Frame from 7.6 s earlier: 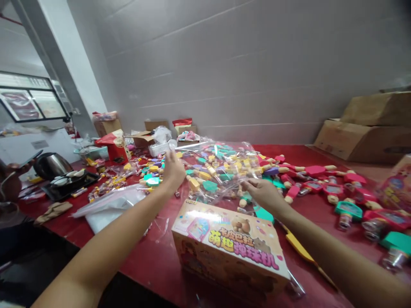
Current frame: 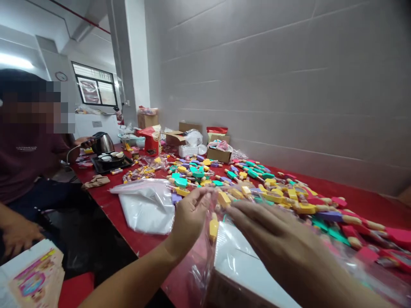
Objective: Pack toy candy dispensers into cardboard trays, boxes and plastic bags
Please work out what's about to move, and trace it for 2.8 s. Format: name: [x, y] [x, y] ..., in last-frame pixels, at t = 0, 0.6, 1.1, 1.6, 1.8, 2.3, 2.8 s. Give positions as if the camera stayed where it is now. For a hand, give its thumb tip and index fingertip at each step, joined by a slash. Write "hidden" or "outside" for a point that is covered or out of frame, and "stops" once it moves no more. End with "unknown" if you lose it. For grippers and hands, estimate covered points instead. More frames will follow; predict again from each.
closed printed toy box with white bottom: [247, 274] [247, 274] [247, 274] [247, 274] [300, 295] [271, 273] [271, 273]
clear plastic bag: [234, 252] [235, 259] [298, 277] [301, 276] [296, 269] [265, 276] [281, 280]
left hand: [214, 196]/[216, 193] [218, 208]/[223, 210] [217, 201]/[202, 182] [241, 193]/[233, 191] [249, 208]/[233, 206] outside [237, 300]/[237, 304]
right hand: [252, 229]/[229, 217] [227, 190]/[222, 197] unknown

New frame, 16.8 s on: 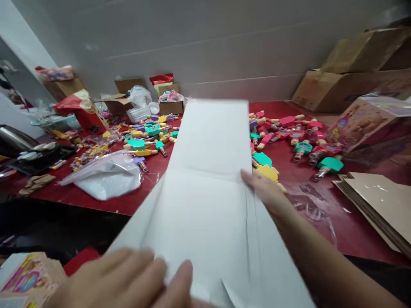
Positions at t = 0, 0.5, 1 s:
folding printed carton with open lid: [209, 222] [202, 190] [195, 156]

